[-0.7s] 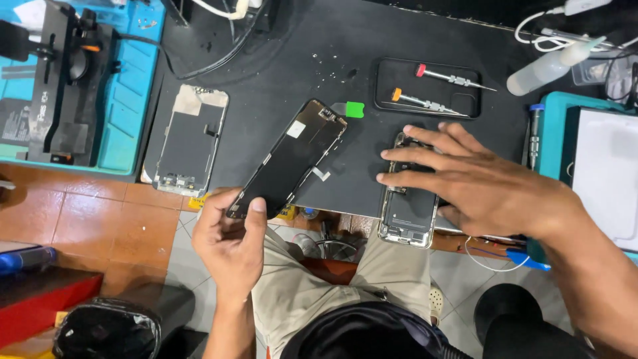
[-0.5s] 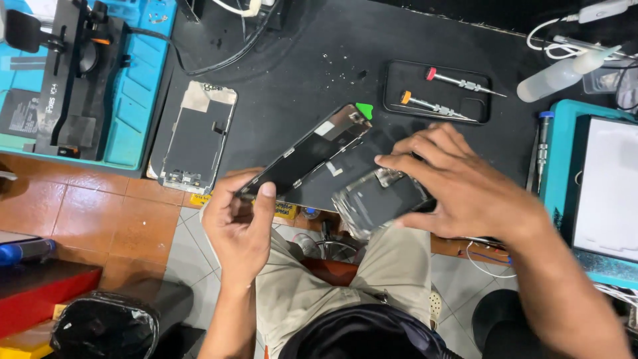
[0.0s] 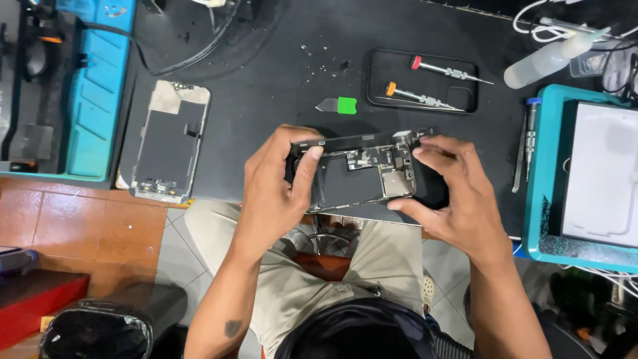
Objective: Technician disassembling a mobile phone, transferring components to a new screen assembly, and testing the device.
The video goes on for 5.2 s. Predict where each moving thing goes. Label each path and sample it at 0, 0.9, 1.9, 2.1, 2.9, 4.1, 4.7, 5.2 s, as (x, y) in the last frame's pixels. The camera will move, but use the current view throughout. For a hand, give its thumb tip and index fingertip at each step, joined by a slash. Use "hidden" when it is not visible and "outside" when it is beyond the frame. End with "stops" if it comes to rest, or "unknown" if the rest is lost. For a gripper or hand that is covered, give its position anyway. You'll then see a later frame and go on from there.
right hand: (390, 205)/(419, 155) (379, 205)/(391, 153) (374, 189)/(387, 154) (379, 187)/(389, 155) (369, 184)/(386, 154) (355, 210)/(369, 164) (354, 210)/(369, 164) (344, 210)/(369, 166)

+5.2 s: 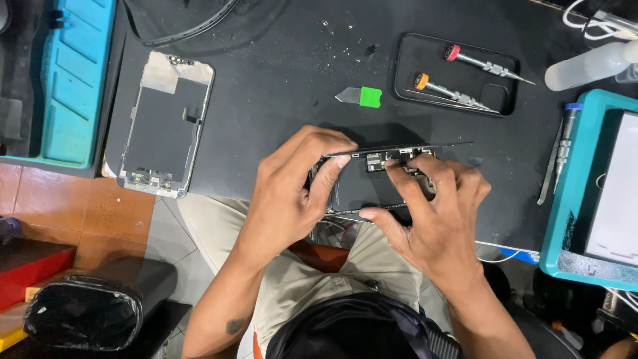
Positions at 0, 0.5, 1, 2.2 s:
black phone screen assembly: (397, 149) (396, 148) (393, 149) (394, 163)
open phone body with exposed battery and logic board: (375, 182) (375, 182) (371, 183) (375, 195)
left hand: (345, 157)/(354, 152) (344, 156)/(353, 149) (340, 157)/(351, 151) (341, 173)/(343, 165)
right hand: (360, 216)/(390, 168) (359, 218)/(386, 167) (357, 222)/(375, 169) (360, 18)/(351, 18)

